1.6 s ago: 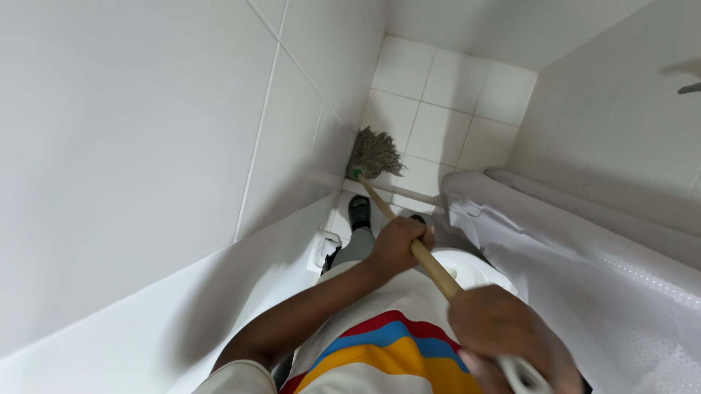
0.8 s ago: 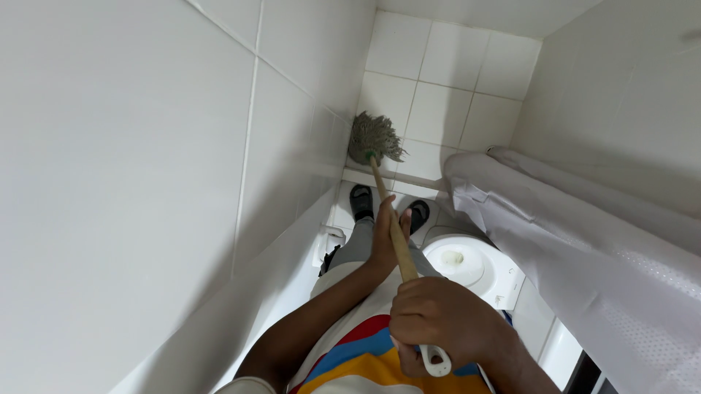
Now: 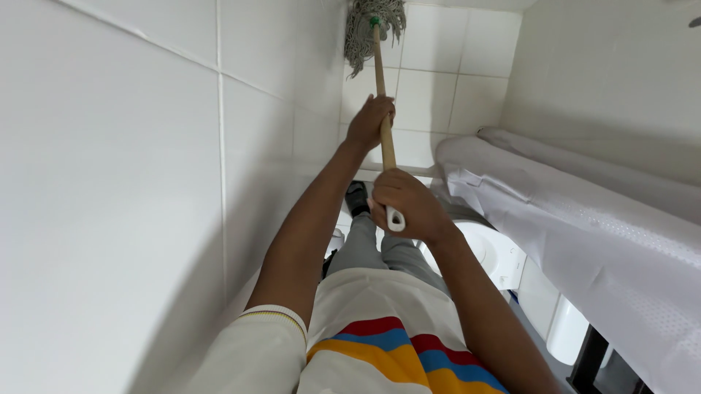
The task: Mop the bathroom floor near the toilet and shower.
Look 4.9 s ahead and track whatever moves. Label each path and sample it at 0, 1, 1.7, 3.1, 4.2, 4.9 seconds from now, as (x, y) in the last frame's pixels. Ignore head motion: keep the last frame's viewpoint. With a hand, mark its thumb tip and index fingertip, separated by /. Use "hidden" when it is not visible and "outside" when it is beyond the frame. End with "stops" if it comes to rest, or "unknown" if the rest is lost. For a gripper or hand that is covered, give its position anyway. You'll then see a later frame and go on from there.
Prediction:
string mop with wooden handle: (380, 82) (398, 199) (382, 162) (395, 143) (396, 183) (394, 129)
left hand: (388, 118)/(390, 118) (438, 229)/(420, 239) (410, 181)/(401, 189) (428, 205)/(416, 193) (423, 223)/(412, 219) (374, 170)/(375, 157)
right hand: (372, 205)/(385, 207) (436, 351)/(460, 357) (411, 298)/(427, 302) (416, 276)/(425, 284) (423, 342)/(441, 349) (403, 232)/(403, 231)

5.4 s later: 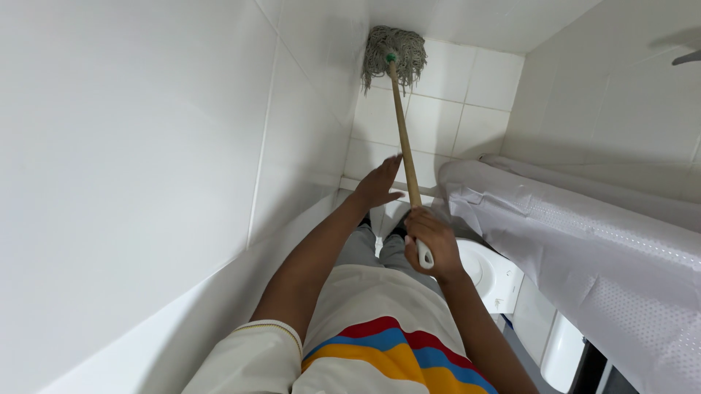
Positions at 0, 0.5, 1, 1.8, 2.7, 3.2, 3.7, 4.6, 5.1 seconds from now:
string mop with wooden handle: (404, 140) (421, 180) (427, 210) (397, 135) (424, 123) (418, 166) (421, 201) (434, 109) (410, 148)
left hand: (401, 196)/(400, 156) (452, 227)/(437, 216) (468, 251)/(444, 249) (402, 172)/(400, 172) (396, 174)/(388, 137) (450, 218)/(443, 205) (456, 237)/(435, 234) (461, 149)/(453, 150) (408, 191)/(417, 172)
right hand: (410, 238)/(409, 236) (463, 297)/(466, 308) (482, 312)/(491, 318) (395, 264)/(402, 268) (417, 190)/(426, 195) (453, 268)/(463, 276) (480, 322)/(482, 320) (460, 336)/(484, 341) (404, 262)/(424, 264)

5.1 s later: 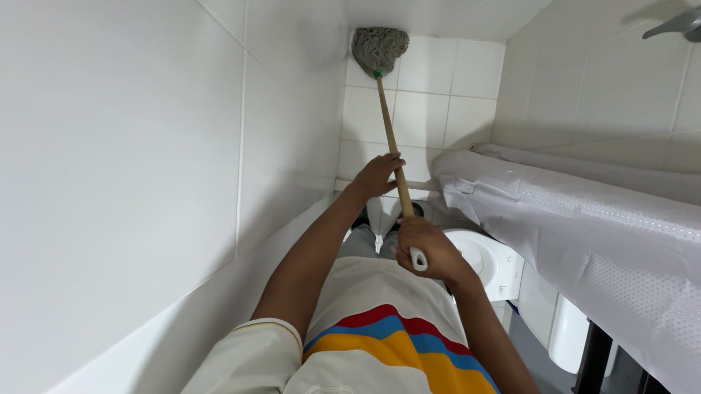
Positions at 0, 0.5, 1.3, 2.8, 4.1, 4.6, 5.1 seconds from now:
string mop with wooden handle: (391, 142) (399, 157) (397, 197) (398, 160) (425, 142) (387, 145) (394, 164)
left hand: (396, 185)/(403, 165) (426, 204)/(412, 190) (457, 240)/(430, 230) (423, 204)/(407, 200) (480, 195)/(461, 196) (408, 174)/(402, 173) (427, 200)/(408, 201)
right hand: (394, 254)/(413, 255) (403, 285)/(430, 286) (492, 329)/(516, 349) (399, 303)/(423, 308) unknown

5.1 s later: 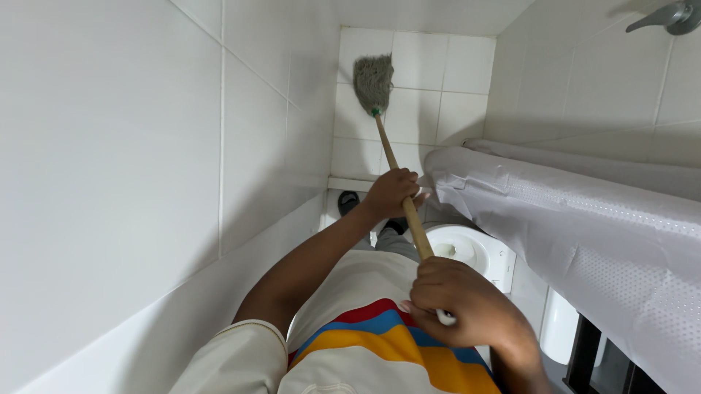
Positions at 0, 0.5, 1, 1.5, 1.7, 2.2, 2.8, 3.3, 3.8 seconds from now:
string mop with wooden handle: (392, 162) (400, 195) (424, 185) (424, 115) (411, 122) (406, 151) (408, 205) (423, 169) (390, 129)
left hand: (426, 198)/(407, 199) (448, 233)/(423, 231) (485, 237)/(464, 235) (466, 169)/(452, 170) (427, 152)/(422, 149) (430, 193)/(420, 191) (456, 246)/(428, 243) (491, 227)/(463, 232) (423, 163)/(412, 166)
right hand: (410, 316)/(438, 317) (449, 331)/(488, 347) unknown

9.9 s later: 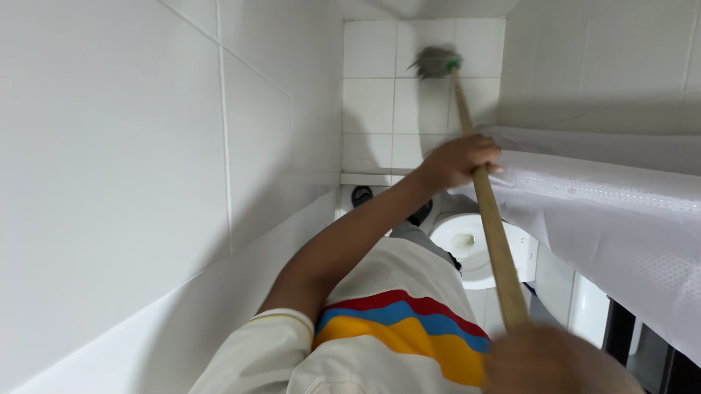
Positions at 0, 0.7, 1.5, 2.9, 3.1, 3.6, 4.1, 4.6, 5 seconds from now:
string mop with wooden handle: (468, 128) (466, 170) (456, 196) (499, 68) (493, 105) (484, 137) (484, 100) (469, 92) (485, 115)
left hand: (498, 168)/(485, 163) (484, 234)/(468, 219) (463, 271)/(446, 264) (513, 117)/(502, 111) (522, 166)/(493, 164) (506, 186)/(483, 187) (502, 156)/(486, 156) (471, 155)/(461, 150) (495, 169)/(491, 156)
right hand: (458, 392)/outside (454, 290)/(480, 306) (473, 337)/(462, 342) (538, 111)/(518, 141) (550, 158)/(525, 193) (475, 205)/(499, 220) (476, 196)/(487, 213) (430, 193)/(445, 206) (503, 188)/(517, 215)

